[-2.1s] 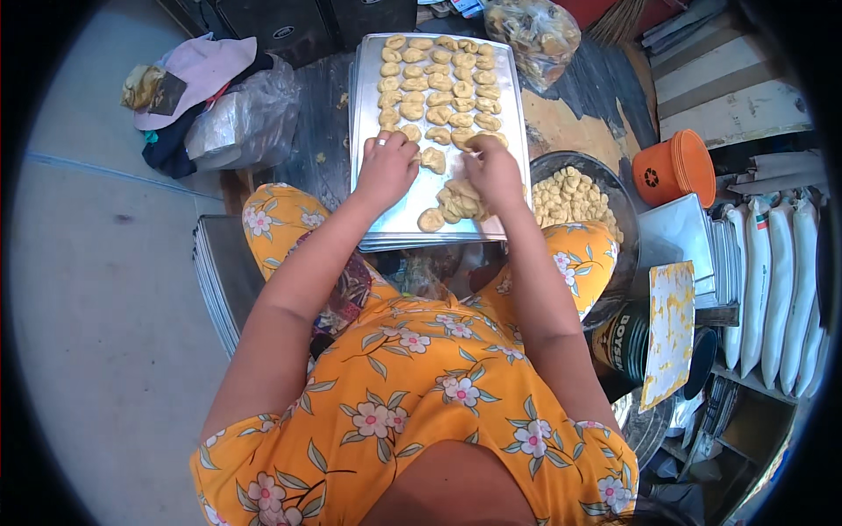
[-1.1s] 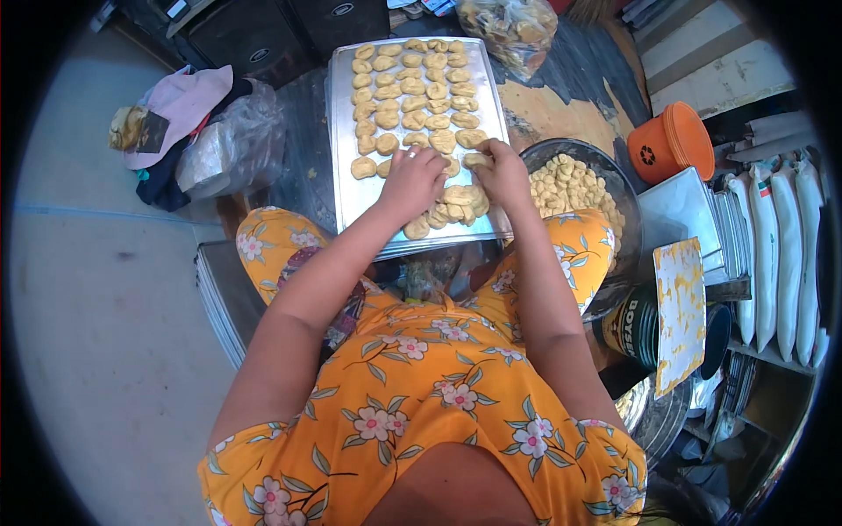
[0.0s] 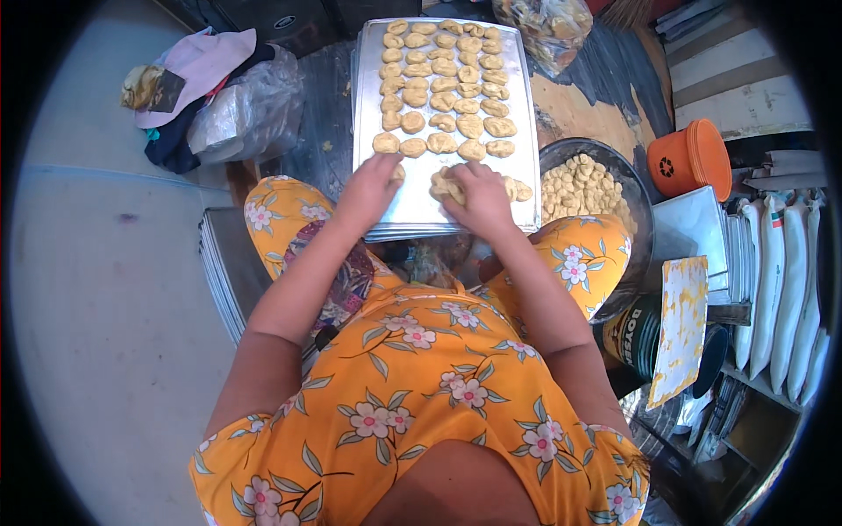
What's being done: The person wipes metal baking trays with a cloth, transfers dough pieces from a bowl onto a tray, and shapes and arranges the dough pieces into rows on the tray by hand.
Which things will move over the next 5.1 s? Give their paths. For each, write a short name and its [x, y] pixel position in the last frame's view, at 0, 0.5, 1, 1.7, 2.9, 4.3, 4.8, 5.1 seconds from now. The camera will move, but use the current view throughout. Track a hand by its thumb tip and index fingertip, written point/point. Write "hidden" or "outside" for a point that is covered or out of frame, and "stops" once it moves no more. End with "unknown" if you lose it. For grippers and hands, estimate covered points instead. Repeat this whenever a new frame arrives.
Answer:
clump of dough pieces: [451, 187] [440, 185] [468, 183] [496, 191] [520, 201] [466, 189] [428, 216] [424, 216]
oval dough piece: hidden hidden hidden hidden hidden hidden [445, 233] [440, 263]
left hand: [400, 184]/[399, 159] [423, 201]/[426, 176] [422, 177]/[419, 167] [419, 185]/[425, 163] [498, 239]/[509, 203] [448, 170]/[466, 179] [400, 188]/[433, 186] [404, 189]/[434, 190]
right hand: [445, 204]/[448, 177] [437, 200]/[431, 166] [443, 189]/[451, 163] [506, 172]/[505, 150] [518, 206]/[520, 177] [471, 188]/[479, 169] [454, 176]/[460, 137] [508, 148]/[510, 123]

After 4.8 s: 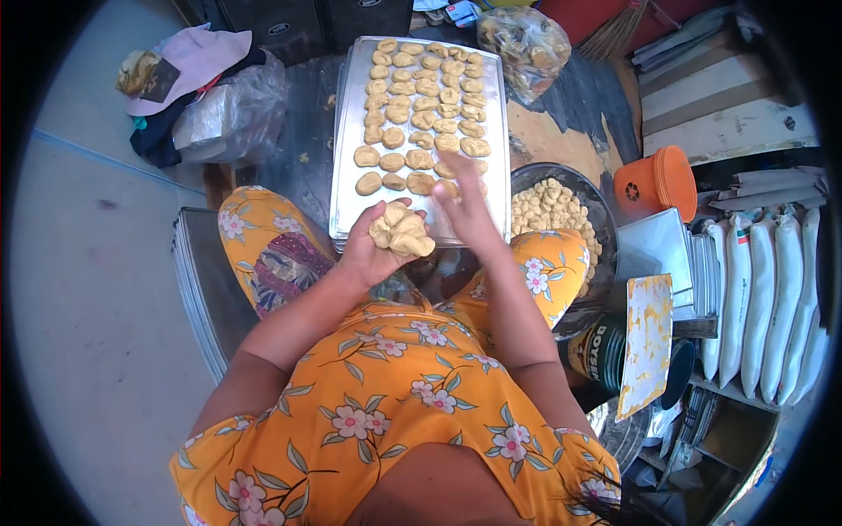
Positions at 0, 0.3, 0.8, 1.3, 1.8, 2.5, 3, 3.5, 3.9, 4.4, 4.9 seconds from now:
clump of dough pieces: [401, 230] [397, 229] [381, 248] [353, 234] [353, 262] [356, 263] [340, 255] [368, 278] [343, 264] [359, 255] [361, 247]
oval dough piece: [418, 246] [411, 275] hidden hidden hidden hidden [381, 292] [402, 209] [371, 201] stops
oval dough piece: hidden hidden hidden hidden hidden hidden hidden hidden hidden [394, 228] [404, 198]
left hand: [378, 200]/[409, 200] [381, 201]/[409, 204] [369, 221]/[395, 225] [341, 210]/[368, 216] [338, 245]/[367, 253] [342, 245]/[368, 251] [324, 237]/[343, 234] [359, 250]/[376, 256] [328, 239]/[348, 241] [351, 235]/[372, 230] [349, 234]/[366, 222]
right hand: [430, 191]/[439, 155] [481, 169]/[485, 145] [474, 101]/[481, 88] [411, 275]/[413, 277] [426, 294]/[433, 294] [417, 278]/[423, 277] [399, 300]/[391, 292] [407, 201]/[408, 192] [386, 207]/[378, 202] [377, 244]/[382, 222] [407, 213]/[407, 198]

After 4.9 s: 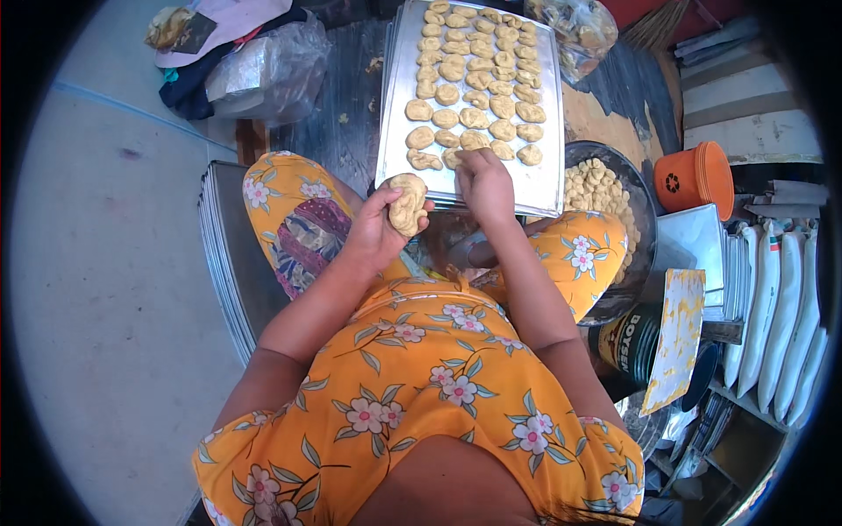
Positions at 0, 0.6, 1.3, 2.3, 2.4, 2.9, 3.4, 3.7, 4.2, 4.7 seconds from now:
clump of dough pieces: [407, 204] [424, 201] [448, 205] [465, 168] [467, 168] [456, 178] [444, 189] [439, 193] [449, 179] [667, 193]
oval dough piece: hidden [470, 182] [479, 168] stops
left hand: [395, 189]/[414, 178] [423, 182]/[427, 174] [440, 190]/[458, 178] [468, 176]/[476, 161] [465, 176]/[475, 159] [463, 185]/[466, 167] [463, 199]/[463, 187] [458, 204]/[458, 192] [416, 139]/[463, 145] [500, 188]/[505, 134]
right hand: [456, 173]/[457, 159] [468, 184]/[465, 174] [481, 187]/[484, 164] [521, 196]/[522, 171] [514, 188]/[511, 165] [532, 182]/[529, 171] [533, 126]/[537, 114] [526, 84]/[531, 74] [456, 171]/[449, 113] [647, 172]/[671, 164]

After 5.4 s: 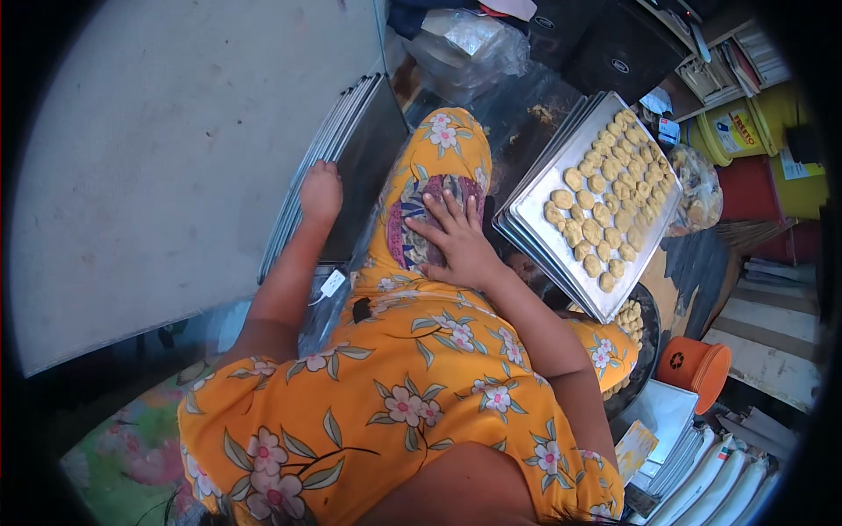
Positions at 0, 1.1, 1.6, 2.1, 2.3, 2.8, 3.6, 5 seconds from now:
empty metal baking tray: [353, 178] [314, 101] [321, 43] [340, 12] outside [568, 149] [606, 202] [609, 195]
patterned multicolored cloth: [434, 224] [310, 29] [315, 104] [431, 227] [444, 201] stops
left hand: [338, 179]/[331, 174] [250, 158]/[256, 137] [246, 99]/[250, 89] [242, 29]/[250, 18] [313, 20]/[310, 5] [511, 162]/[532, 116] [547, 178]/[540, 148] outside
right hand: [425, 269]/[410, 223] [329, 37]/[318, 3] [348, 141]/[330, 119] [442, 217]/[437, 186] [461, 183]/[480, 140] [594, 139]/[577, 127] [655, 231]/[667, 231] [594, 177]/[623, 178]

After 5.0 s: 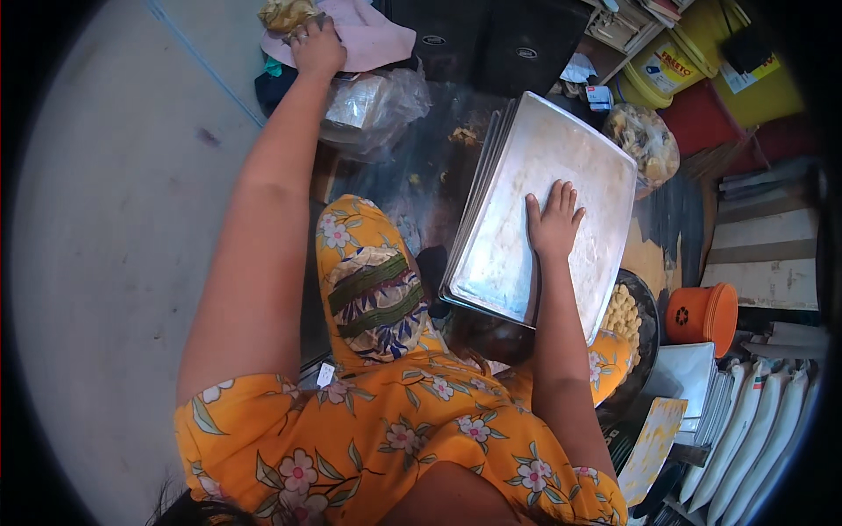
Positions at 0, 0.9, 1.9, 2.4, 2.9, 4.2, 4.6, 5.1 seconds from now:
patterned multicolored cloth: [376, 302] [376, 302] [376, 302] [376, 302] [376, 302] [556, 259] [527, 280] [564, 90]
dark gray square scouring sheet: [311, 28] [466, 223] [565, 177] [526, 326] [550, 103] [349, 270] stops
left hand: [332, 42]/[327, 19] [470, 235]/[468, 223] [480, 225]/[469, 190] [482, 219]/[481, 195] [434, 267]/[434, 235] [517, 328]/[526, 287] [450, 242]/[449, 229] [456, 260]/[447, 229]
right hand: [530, 197]/[562, 183] [424, 260]/[473, 203] [575, 193]/[565, 157] [538, 348]/[523, 315] [559, 123]/[548, 94] [537, 270]/[555, 245] [507, 296]/[518, 266] [551, 96]/[560, 88]

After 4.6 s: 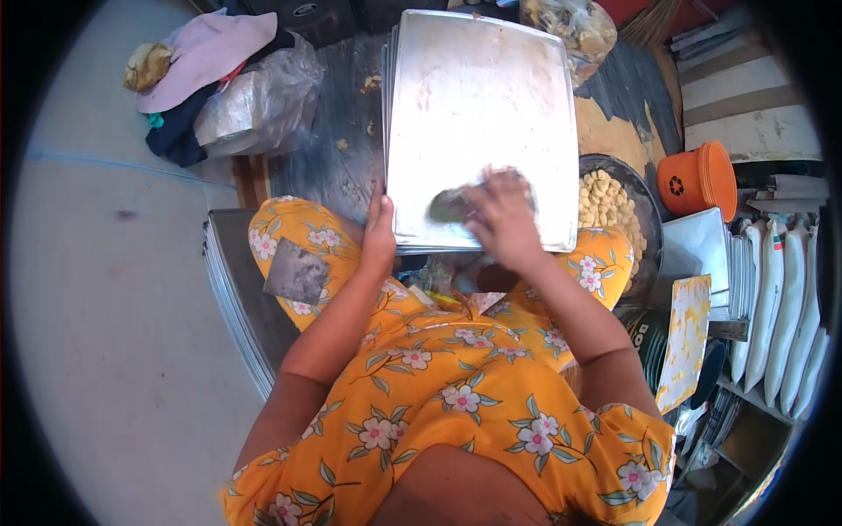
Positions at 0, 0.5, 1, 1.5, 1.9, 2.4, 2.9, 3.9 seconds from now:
patterned multicolored cloth: [480, 204] outside [568, 30] [557, 71] [450, 220] [535, 149] [397, 309] hidden
left hand: [382, 196]/[382, 182] [397, 212]/[378, 183] [405, 204]/[385, 179] [398, 198]/[379, 174] [390, 192]/[374, 168] [388, 212]/[381, 184] [368, 291]/[358, 249] [610, 186]/[606, 172]
right hand: [466, 228]/[464, 192] [434, 6]/outside [549, 19]/[557, 12] [549, 75]/[558, 54] [433, 244]/[441, 202] [519, 149]/[543, 125] [377, 291]/[369, 241] [600, 201]/[616, 198]

